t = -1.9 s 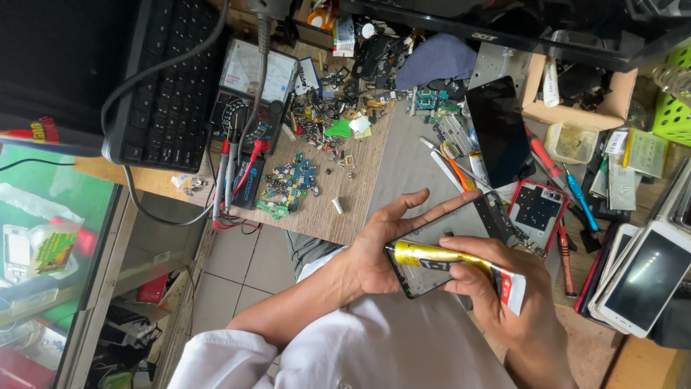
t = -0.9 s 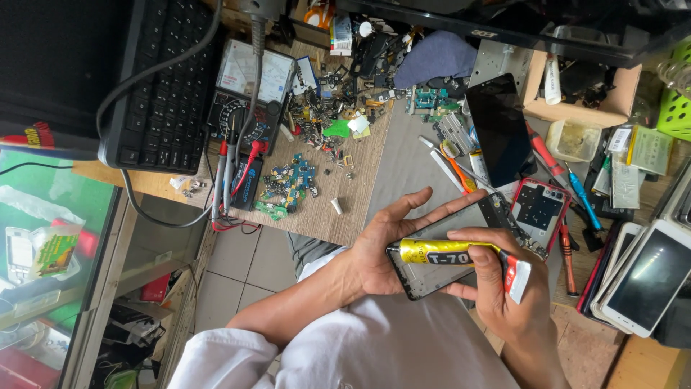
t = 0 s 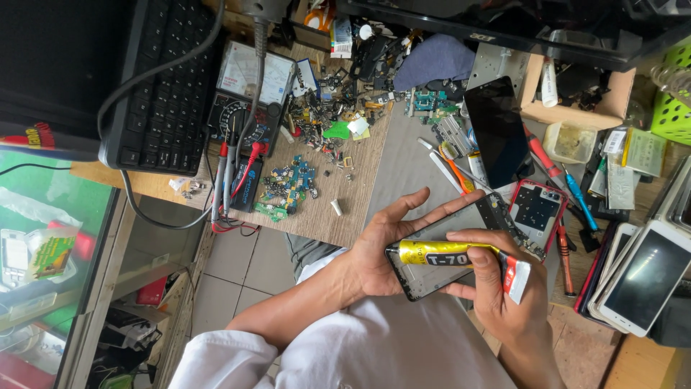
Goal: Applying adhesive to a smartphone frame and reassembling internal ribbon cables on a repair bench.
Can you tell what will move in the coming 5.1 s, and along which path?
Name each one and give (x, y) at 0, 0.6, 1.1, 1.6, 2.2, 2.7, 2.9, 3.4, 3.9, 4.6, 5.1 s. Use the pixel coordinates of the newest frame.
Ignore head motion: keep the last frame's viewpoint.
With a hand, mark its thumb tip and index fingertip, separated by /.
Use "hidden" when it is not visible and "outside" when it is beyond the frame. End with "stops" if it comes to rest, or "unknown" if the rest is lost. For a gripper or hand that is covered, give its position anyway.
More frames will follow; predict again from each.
yellow T-7000 glue tube: (461, 254) (462, 255) (463, 254) (464, 254) (466, 255) (472, 254) (472, 253) (472, 251) (472, 251) (474, 251) (480, 248)
right hand: (474, 247)/(453, 236) (475, 247)/(453, 236) (476, 247)/(454, 235) (477, 247)/(456, 235) (479, 247)/(457, 237) (489, 249)/(469, 236) (487, 249)/(466, 236) (487, 245)/(470, 235) (487, 243)/(468, 233) (489, 244)/(467, 235) (500, 240)/(477, 232)

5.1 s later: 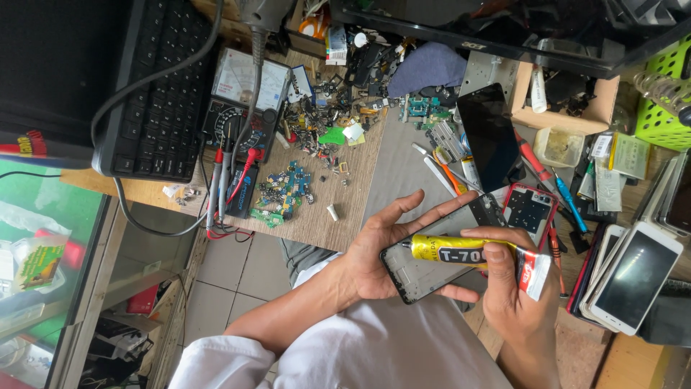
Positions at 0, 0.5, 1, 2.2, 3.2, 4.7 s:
yellow T-7000 glue tube: (475, 252) (478, 251) (480, 251) (489, 248) (498, 247) (513, 243)
right hand: (494, 244)/(472, 236) (500, 245)/(475, 233) (503, 244)/(477, 232) (511, 238)/(488, 227) (524, 238)/(498, 229) (538, 233)/(515, 226)

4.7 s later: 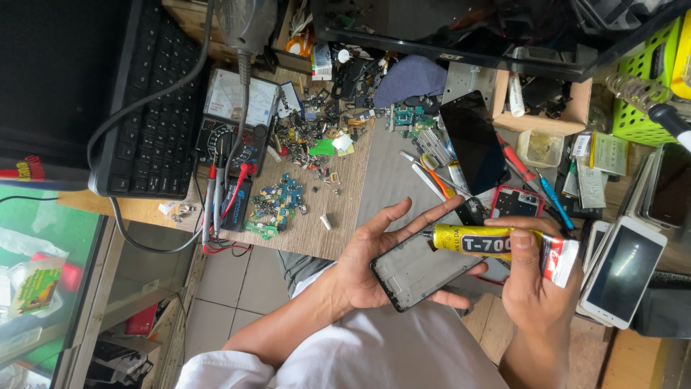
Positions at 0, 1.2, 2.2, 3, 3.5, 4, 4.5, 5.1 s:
yellow T-7000 glue tube: (500, 243) (506, 241) (508, 242) (511, 243) (511, 240) (511, 241) (514, 241) (517, 240)
right hand: (523, 232)/(501, 226) (534, 232)/(510, 225) (536, 231)/(511, 226) (540, 233)/(512, 228) (541, 229)/(512, 225) stops

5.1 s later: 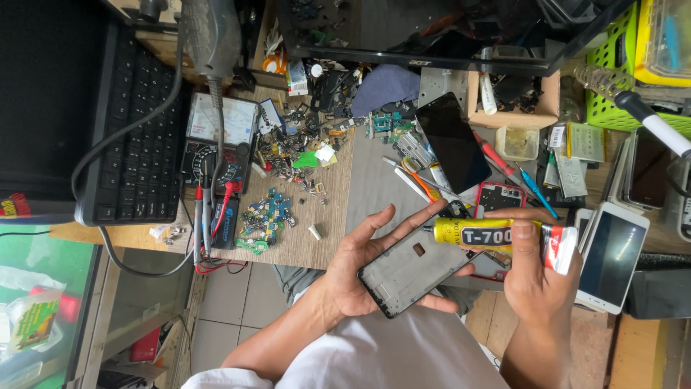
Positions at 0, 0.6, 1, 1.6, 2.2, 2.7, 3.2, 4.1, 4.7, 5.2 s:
yellow T-7000 glue tube: (498, 234) (503, 234) (502, 234) (505, 233) (502, 231) (507, 232) (505, 232) (508, 229) stops
right hand: (522, 223)/(497, 219) (530, 221)/(502, 217) (528, 223)/(504, 217) (530, 220)/(505, 216) (525, 219)/(503, 215) (535, 220)/(508, 214) (533, 222)/(506, 214) (533, 217)/(507, 211) stops

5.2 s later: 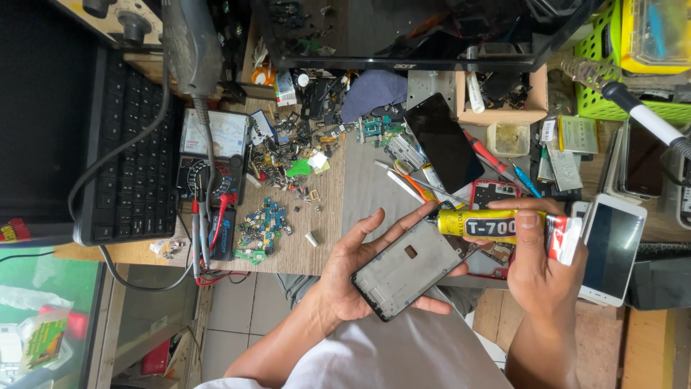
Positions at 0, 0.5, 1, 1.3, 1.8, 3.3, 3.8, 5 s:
yellow T-7000 glue tube: (502, 226) (505, 224) (505, 223) (507, 223) (513, 223) (524, 218) stops
right hand: (526, 213)/(502, 209) (531, 211)/(506, 208) (532, 210)/(506, 206) (534, 209)/(508, 207) (540, 210)/(513, 207) (553, 205)/(531, 201) (556, 207)/(534, 202) (559, 209)/(532, 206)

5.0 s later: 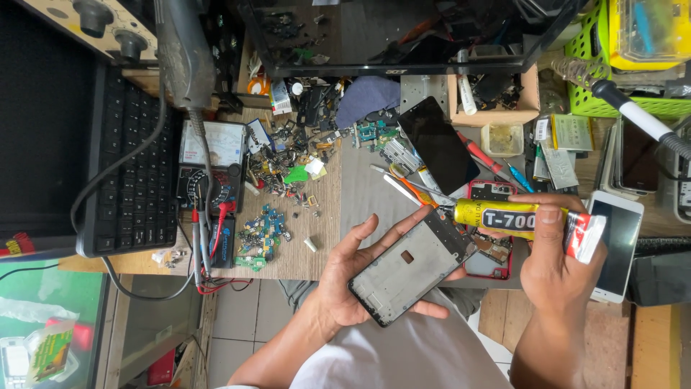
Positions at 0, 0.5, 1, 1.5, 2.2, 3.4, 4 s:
gray and black smartphone frame: (410, 266) (410, 266) (412, 267) (411, 267) (408, 273) (398, 278) (397, 278)
yellow T-7000 glue tube: (521, 219) (517, 223) (512, 229) (506, 229) (493, 238) (467, 257) (468, 255)
left hand: (375, 215)/(434, 206) (388, 225)/(431, 205) (397, 236)/(430, 205) (398, 237)/(426, 204) (394, 245)/(419, 211) (386, 218)/(421, 212) (384, 217)/(422, 212)
right hand: (552, 207)/(526, 205) (548, 213)/(522, 209) (534, 221)/(520, 213) (532, 224)/(519, 214) (521, 236)/(508, 218) (466, 251)/(474, 234) (462, 248)/(475, 232)

